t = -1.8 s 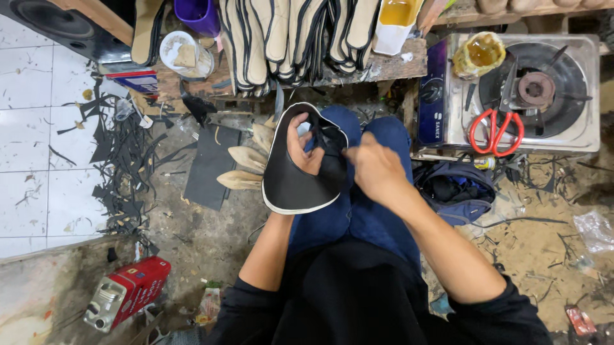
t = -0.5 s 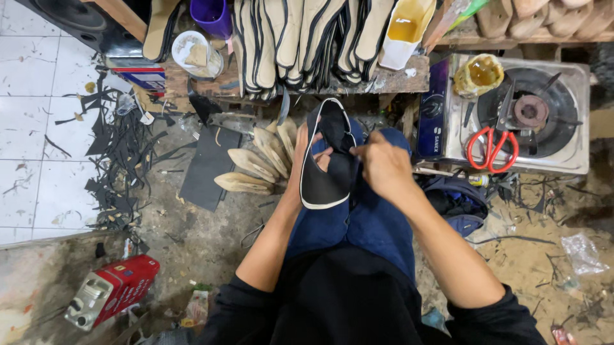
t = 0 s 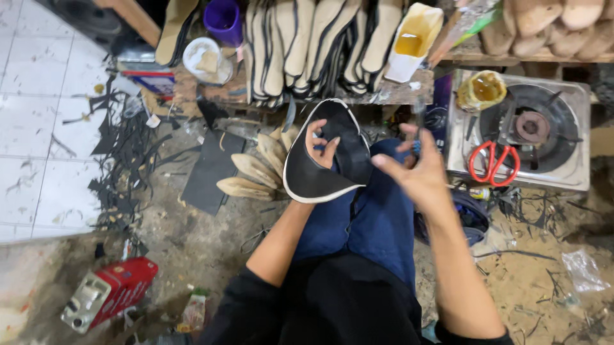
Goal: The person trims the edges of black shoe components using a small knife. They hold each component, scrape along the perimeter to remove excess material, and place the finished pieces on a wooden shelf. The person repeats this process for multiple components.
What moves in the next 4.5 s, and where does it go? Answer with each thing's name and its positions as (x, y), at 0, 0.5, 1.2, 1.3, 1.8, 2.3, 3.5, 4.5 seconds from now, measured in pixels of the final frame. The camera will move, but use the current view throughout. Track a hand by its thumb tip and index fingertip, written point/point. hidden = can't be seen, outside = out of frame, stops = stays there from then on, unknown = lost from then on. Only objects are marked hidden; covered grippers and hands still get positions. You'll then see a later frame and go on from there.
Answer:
black shoe upper with white edge: (326, 172) (370, 209) (360, 192) (364, 197) (356, 210) (354, 254) (351, 214) (350, 208)
small dark glue brush: (418, 132) (384, 131) (363, 138) (363, 137) (370, 134) (373, 138) (373, 137) (375, 151)
left hand: (337, 143)/(324, 123) (349, 162)/(352, 156) (340, 155)/(345, 159) (333, 156)/(341, 151) (345, 158)/(347, 154) (352, 165)/(356, 158) (358, 190)/(359, 176) (342, 162)/(347, 159)
right hand: (378, 161)/(405, 128) (361, 164)/(371, 157) (352, 165)/(352, 161) (349, 172)/(354, 161) (351, 179)/(367, 150) (361, 166)/(370, 163) (355, 160)/(356, 154) (354, 182)/(376, 128)

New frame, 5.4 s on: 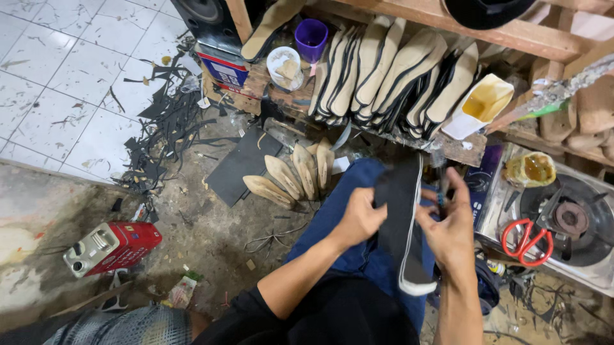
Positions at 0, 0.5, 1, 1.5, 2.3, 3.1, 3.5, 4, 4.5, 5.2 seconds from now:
black shoe upper with white edge: (401, 222) (420, 224) (444, 233) (454, 229) (414, 168) (364, 220) (383, 191) (314, 185) (321, 178) (314, 176)
small dark glue brush: (440, 182) (468, 190) hidden hidden (560, 213) (542, 212) (562, 206) (541, 142) (604, 197) (481, 106)
left hand: (398, 202)/(401, 201) (410, 230)/(415, 223) (403, 199)/(399, 207) (396, 192)/(395, 192) (424, 181)/(426, 165) (429, 191)/(428, 174) (393, 167)/(397, 171) (369, 161)/(374, 167) (375, 161)/(384, 160) (363, 156)/(369, 159)
right hand: (411, 208)/(445, 169) (420, 197)/(450, 162) (403, 208)/(425, 175) (408, 215)/(420, 201) (542, 226)/(540, 211) (539, 226)/(540, 214) (562, 215)/(567, 206) (544, 154)/(544, 145) (589, 203)/(601, 193) (483, 117)/(486, 115)

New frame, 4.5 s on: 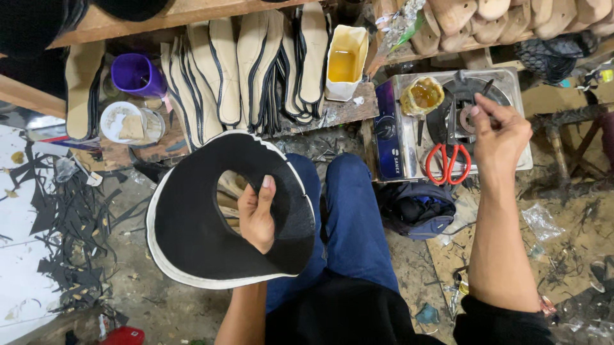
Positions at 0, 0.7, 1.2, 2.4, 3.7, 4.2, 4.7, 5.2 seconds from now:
black shoe upper with white edge: (221, 235) (213, 237) (201, 210) (211, 237) (282, 253) (279, 250) (254, 224) (258, 249)
small dark glue brush: (483, 98) (347, 50) (372, 66) (335, 196) (321, 210) (319, 216) (359, 167) (342, 48)
left hand: (266, 182)/(276, 174) (252, 184)/(261, 182) (256, 179)/(264, 172) (264, 201)/(271, 178) (246, 213)/(249, 196) (230, 211)/(229, 186) (214, 191)/(210, 174) (234, 202)/(231, 193)
right hand: (473, 110)/(479, 95) (354, 60)/(357, 55) (386, 69)/(391, 71) (351, 202)/(350, 191) (345, 216)/(339, 204) (343, 221)/(341, 212) (368, 172)/(365, 162) (349, 50)/(352, 49)

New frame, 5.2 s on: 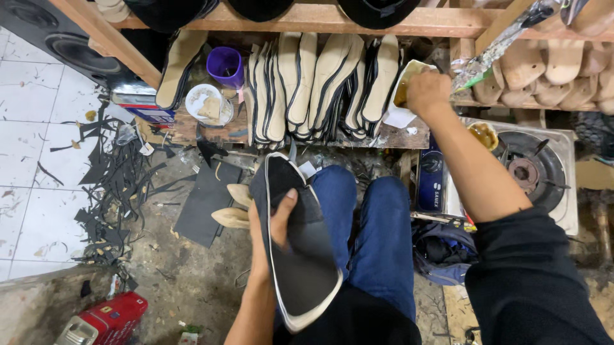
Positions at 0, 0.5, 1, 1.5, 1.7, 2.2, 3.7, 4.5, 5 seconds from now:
black shoe upper with white edge: (299, 241) (325, 233) (333, 255) (336, 267) (325, 260) (328, 262) (348, 262) (332, 258) (312, 246)
small dark glue brush: (407, 84) (440, 120) (408, 210) (388, 210) (399, 216) (383, 216) (385, 202) (391, 214) (413, 91)
left hand: (290, 193)/(288, 185) (309, 185)/(313, 171) (333, 192)/(336, 179) (318, 196)/(327, 189) (320, 196)/(316, 180) (308, 191)/(312, 181) (346, 218)/(350, 214) (326, 203)/(330, 198) (317, 213)/(312, 192)
right hand: (414, 87)/(416, 87) (445, 129)/(447, 120) (407, 216)/(410, 203) (402, 222)/(401, 211) (407, 226)/(407, 214) (401, 226)/(400, 214) (403, 216)/(402, 199) (402, 219)/(398, 204) (426, 90)/(426, 89)

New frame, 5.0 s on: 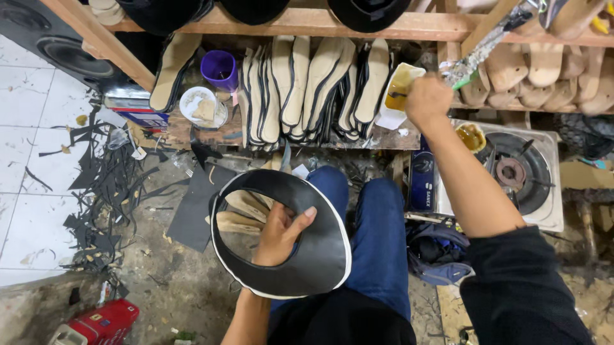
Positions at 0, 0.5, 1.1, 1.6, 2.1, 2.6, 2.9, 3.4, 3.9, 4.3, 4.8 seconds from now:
black shoe upper with white edge: (307, 244) (317, 225) (339, 243) (314, 235) (319, 240) (333, 262) (323, 257) (330, 247) (310, 230) (265, 197) (298, 186)
small dark glue brush: (403, 94) (427, 118) (385, 192) (388, 201) (388, 201) (396, 201) (395, 202) (389, 195) (410, 94) (423, 72) (430, 101)
left hand: (311, 211)/(307, 191) (315, 192)/(319, 188) (341, 208)/(343, 193) (312, 198)/(313, 185) (306, 193)/(309, 186) (331, 225)/(343, 219) (321, 222)/(333, 212) (315, 207)/(325, 194) (311, 211)/(316, 208) (299, 197)/(303, 200) (318, 198)/(328, 195)
right hand: (415, 93)/(415, 92) (438, 120)/(438, 112) (397, 201)/(396, 186) (400, 209)/(399, 194) (402, 214)/(403, 199) (409, 211)/(409, 196) (408, 205)/(407, 194) (402, 206)/(402, 193) (425, 95)/(430, 98) (428, 81)/(427, 81) (441, 115)/(444, 112)

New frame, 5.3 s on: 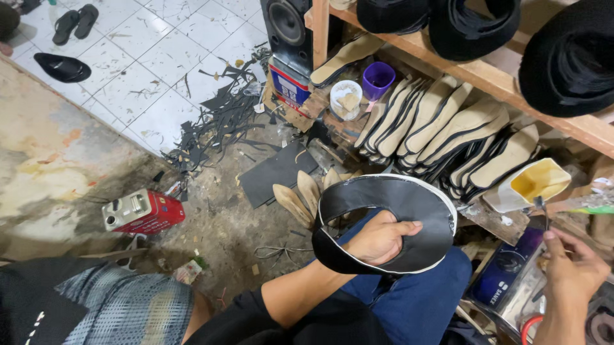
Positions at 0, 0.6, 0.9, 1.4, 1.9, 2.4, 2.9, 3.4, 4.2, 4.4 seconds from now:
black shoe upper with white edge: (403, 209) (410, 210) (411, 209) (411, 211) (419, 226) (404, 213) (400, 208) (393, 201) (392, 213) (367, 201)
small dark glue brush: (546, 218) (559, 241) (558, 237) (537, 229) (499, 242) (496, 245) (485, 250) (513, 247) (519, 257) (581, 206)
left hand: (417, 225)/(426, 224) (426, 228)/(437, 226) (427, 227)/(437, 223) (428, 228)/(440, 214) (426, 239)/(443, 236) (413, 225)/(429, 224) (407, 218)/(420, 210) (400, 221)/(383, 241) (389, 195)/(396, 217) (382, 220)/(376, 224)
right hand: (550, 237)/(555, 233) (564, 244)/(557, 247) (563, 245)/(550, 237) (540, 249)/(546, 239) (513, 259)/(523, 247) (506, 259)/(516, 247) (491, 266)/(499, 258) (507, 247)/(515, 237) (518, 267)/(525, 264) (584, 224)/(597, 219)

